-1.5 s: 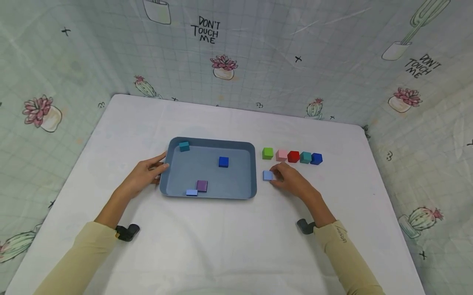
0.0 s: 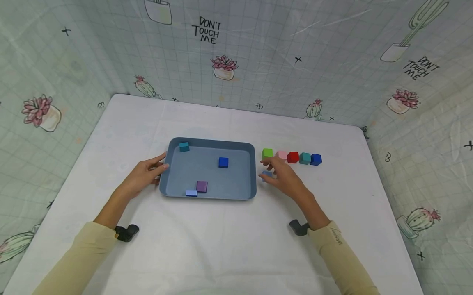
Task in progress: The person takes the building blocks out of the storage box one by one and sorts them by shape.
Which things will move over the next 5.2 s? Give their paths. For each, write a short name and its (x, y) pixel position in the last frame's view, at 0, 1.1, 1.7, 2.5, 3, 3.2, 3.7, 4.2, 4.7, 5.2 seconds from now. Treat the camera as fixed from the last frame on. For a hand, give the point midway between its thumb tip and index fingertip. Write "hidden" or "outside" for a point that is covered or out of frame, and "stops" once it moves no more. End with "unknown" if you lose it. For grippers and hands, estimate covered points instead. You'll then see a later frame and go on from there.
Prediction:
right hand: (260, 170) (252, 168) (246, 170) (240, 169) (232, 166) (230, 166) (226, 164) stops

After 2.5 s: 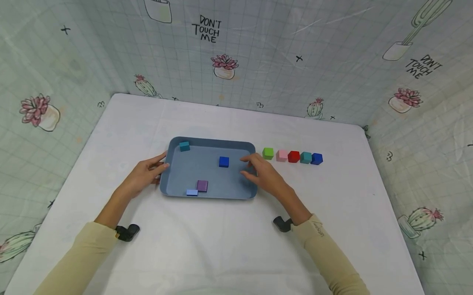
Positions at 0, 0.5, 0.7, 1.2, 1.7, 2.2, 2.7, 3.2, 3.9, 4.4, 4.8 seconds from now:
dark blue square block: (224, 161) (224, 161) (224, 161) (224, 161) (224, 161) (224, 161) (224, 162) (223, 163) (227, 160) (231, 160) (235, 160)
right hand: (240, 168) (233, 166) (231, 166) (227, 164) (225, 162) (226, 162) (226, 163) (225, 164) (230, 161) (234, 161) (238, 161)

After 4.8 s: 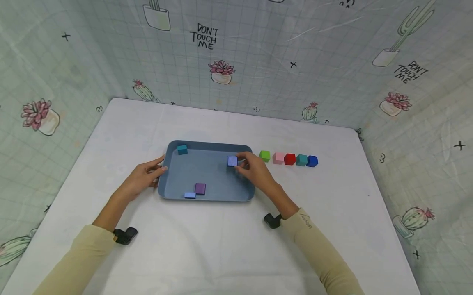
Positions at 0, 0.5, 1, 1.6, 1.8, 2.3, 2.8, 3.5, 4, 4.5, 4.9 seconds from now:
dark blue square block: (232, 162) (238, 162) (241, 163) (246, 163) (249, 162) (258, 160) (264, 161) (276, 165) (280, 168) (283, 172) (282, 176)
right hand: (235, 163) (240, 164) (243, 164) (248, 165) (251, 163) (259, 162) (266, 162) (279, 167) (283, 170) (285, 173) (284, 177)

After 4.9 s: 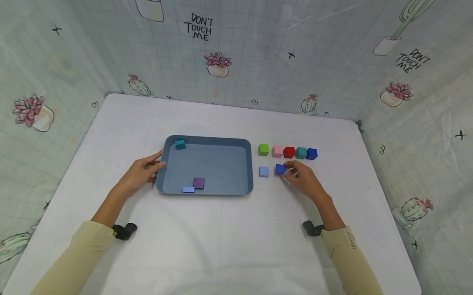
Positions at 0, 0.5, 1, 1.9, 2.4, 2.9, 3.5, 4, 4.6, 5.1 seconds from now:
right hand: (283, 171) (281, 173) (281, 173) (282, 173) (282, 173) (281, 168) (270, 168) (260, 168) (248, 169) (238, 170)

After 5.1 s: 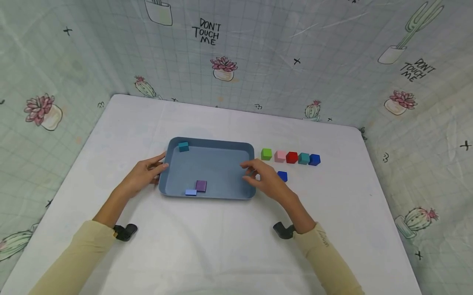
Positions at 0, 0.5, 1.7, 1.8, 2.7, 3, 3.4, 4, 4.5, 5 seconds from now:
right hand: (242, 174) (231, 175) (221, 180) (221, 181) (209, 185) (203, 186) stops

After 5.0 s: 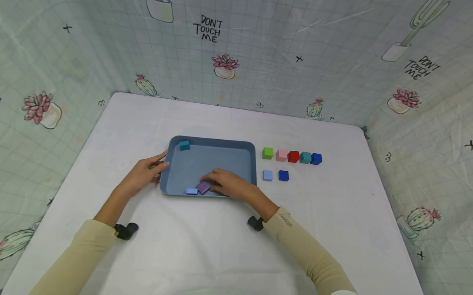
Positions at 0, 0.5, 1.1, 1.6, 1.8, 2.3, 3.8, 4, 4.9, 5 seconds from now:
purple square block: (203, 188) (203, 186) (205, 182) (207, 176) (210, 174) (217, 171) (240, 167) (243, 166) (251, 166) (252, 165)
right hand: (203, 186) (204, 185) (207, 183) (209, 177) (212, 176) (219, 174) (242, 170) (245, 169) (253, 168) (254, 168)

